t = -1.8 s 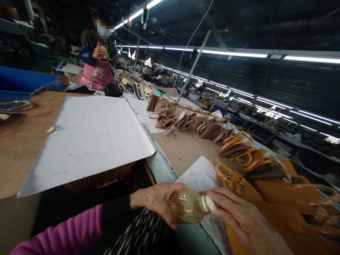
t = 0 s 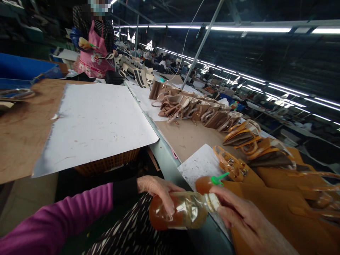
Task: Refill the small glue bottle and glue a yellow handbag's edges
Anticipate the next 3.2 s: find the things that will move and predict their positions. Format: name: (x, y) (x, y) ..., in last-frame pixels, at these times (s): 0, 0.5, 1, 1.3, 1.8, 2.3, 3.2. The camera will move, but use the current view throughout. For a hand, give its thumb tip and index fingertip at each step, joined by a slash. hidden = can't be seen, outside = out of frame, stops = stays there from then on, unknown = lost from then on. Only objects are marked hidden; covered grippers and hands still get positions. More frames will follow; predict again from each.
clear plastic glue refill bottle: (181, 210) (187, 201) (196, 202) (198, 210) (190, 222) (196, 200) (198, 187)
white bottle cap: (214, 203) (217, 197) (224, 200) (227, 204) (228, 215) (219, 197) hidden
left hand: (170, 223)/(192, 208) (186, 233)/(194, 197) (197, 242)/(194, 198) (199, 248)/(195, 207) (182, 238)/(205, 219) (194, 226)/(189, 196) (198, 213)/(192, 184)
right hand: (218, 206)/(207, 192) (219, 199)/(211, 189) (224, 192)/(217, 195) (229, 192)/(221, 199) (230, 207)/(220, 205) (221, 185)/(215, 191) unknown

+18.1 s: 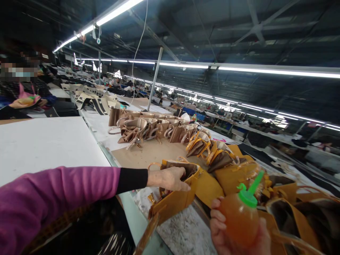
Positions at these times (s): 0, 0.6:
small glue bottle with green nozzle: (240, 218) (236, 224)
right hand: (255, 215)/(224, 199) (250, 221)/(223, 205)

